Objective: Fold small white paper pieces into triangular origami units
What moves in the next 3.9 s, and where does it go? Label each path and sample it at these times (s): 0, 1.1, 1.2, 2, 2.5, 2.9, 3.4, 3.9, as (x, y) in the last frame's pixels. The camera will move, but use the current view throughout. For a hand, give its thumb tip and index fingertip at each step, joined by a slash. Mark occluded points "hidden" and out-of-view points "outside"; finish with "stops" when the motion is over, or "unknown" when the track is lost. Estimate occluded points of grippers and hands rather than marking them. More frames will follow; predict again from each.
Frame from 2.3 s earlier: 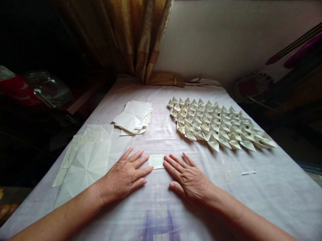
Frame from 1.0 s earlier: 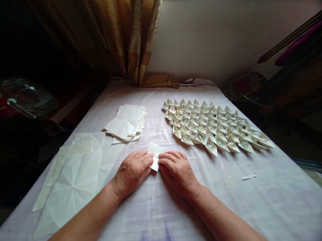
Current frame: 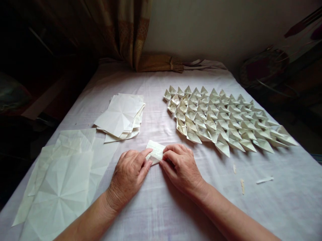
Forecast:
left hand: (150, 161)/(152, 152) (150, 166)/(155, 162) (150, 166)/(155, 162) (150, 165)/(155, 162) (143, 169)/(151, 165) (150, 184)/(156, 166) (152, 174)/(153, 165) (150, 162)/(149, 166)
right hand: (162, 160)/(164, 163) (162, 159)/(164, 163) (162, 159)/(164, 163) (158, 158)/(162, 161) (160, 158)/(160, 160) (157, 160)/(160, 160) (161, 159)/(161, 159) (169, 161)/(157, 154)

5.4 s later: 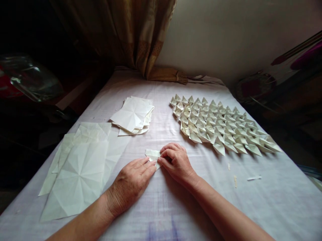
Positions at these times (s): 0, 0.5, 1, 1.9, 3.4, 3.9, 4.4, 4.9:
small folded white paper: (153, 157) (153, 156) (155, 156) (157, 157) (164, 158) (164, 157) (163, 161) (161, 161)
left hand: (150, 174)/(158, 168) (154, 174)/(160, 168) (154, 174)/(160, 168) (159, 174)/(162, 168) (166, 170)/(165, 162) (160, 168)/(162, 168) (156, 166)/(158, 170) (156, 172)/(158, 171)
right hand: (159, 158)/(161, 160) (160, 158)/(161, 157) (166, 158)/(167, 157) (166, 156)/(165, 155) (175, 153)/(169, 151) (175, 152)/(170, 150) (177, 155)/(170, 154) (169, 160)/(165, 161)

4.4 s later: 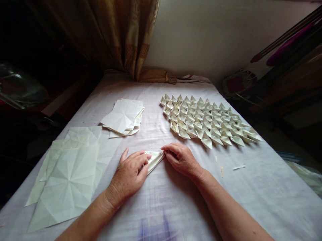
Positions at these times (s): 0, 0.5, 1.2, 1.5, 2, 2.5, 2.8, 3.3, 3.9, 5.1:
left hand: (146, 165)/(149, 168) (147, 170)/(149, 170) (143, 163)/(141, 166) (143, 162)/(141, 164) (142, 162)/(144, 162) (141, 164)/(142, 166) (139, 165)/(142, 166) (139, 165)/(145, 160) (140, 164)/(146, 161) (142, 165)/(146, 166)
right hand: (167, 152)/(161, 152) (160, 157)/(156, 160) (157, 157)/(160, 161) (157, 157)/(161, 160) (154, 158)/(156, 159) (160, 155)/(162, 156) (162, 155)/(161, 155) (159, 158)/(160, 157) (159, 159)/(161, 157) (158, 160)/(158, 159)

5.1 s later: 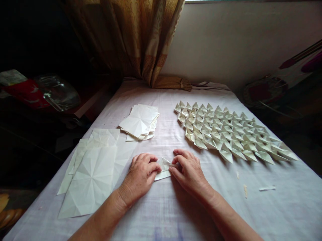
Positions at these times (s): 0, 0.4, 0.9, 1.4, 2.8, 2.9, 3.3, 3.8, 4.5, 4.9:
left hand: (157, 171)/(161, 172) (157, 168)/(159, 169) (159, 163)/(162, 164) (155, 162)/(156, 157) (158, 168)/(162, 157) (161, 172)/(165, 163) (167, 173)/(168, 170) (160, 170)/(161, 172) (157, 163)/(155, 168) (157, 163)/(155, 167)

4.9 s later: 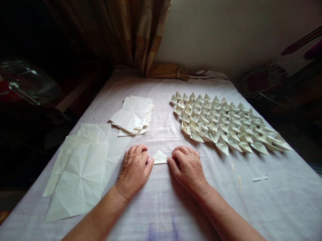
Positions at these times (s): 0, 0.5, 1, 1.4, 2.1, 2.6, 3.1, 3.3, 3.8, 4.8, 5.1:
small folded white paper: (160, 158) (159, 159) (160, 159) (159, 158) (161, 157) (163, 159) (168, 151) (168, 151) (168, 149) (167, 152) (167, 152)
left hand: (151, 159)/(149, 164) (150, 161)/(150, 160) (152, 162)/(150, 162) (144, 163)/(148, 162) (159, 161)/(156, 155) (162, 160)/(160, 161) (155, 152)/(152, 145) (153, 151)/(155, 149) (156, 152)/(158, 142) (159, 150)/(156, 152) (159, 150)/(156, 155)
right hand: (169, 157)/(173, 162) (170, 159)/(166, 159) (169, 160)/(171, 160) (173, 159)/(173, 160) (172, 161)/(173, 160) (173, 160)/(173, 162) (179, 157)/(177, 159) (179, 157)/(178, 159) (179, 159)/(177, 160) (180, 156)/(177, 157) (180, 157)/(176, 158)

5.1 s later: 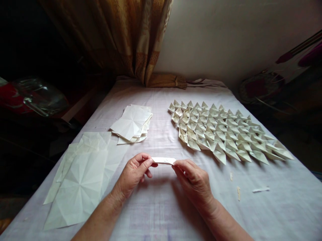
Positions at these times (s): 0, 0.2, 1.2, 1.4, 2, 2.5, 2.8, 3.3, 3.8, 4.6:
small folded white paper: (164, 161) (163, 163) (165, 172) (164, 173) (165, 173) (164, 174) (165, 176) (164, 174) (162, 175) (158, 173)
left hand: (155, 159)/(152, 163) (155, 162)/(151, 165) (156, 169)/(153, 168) (157, 169)/(153, 167) (159, 167)/(154, 167) (161, 172)/(155, 169) (161, 174)/(157, 171) (162, 172)/(159, 164) (165, 174)/(159, 165) (159, 168)/(157, 162)
right hand: (177, 166)/(173, 166) (177, 167)/(173, 167) (176, 169)/(175, 171) (175, 170)/(175, 173) (175, 169)/(174, 168) (173, 171)/(175, 172) (172, 173)/(175, 171) (171, 172)/(173, 172) (169, 173)/(171, 174) (169, 175)/(165, 175)

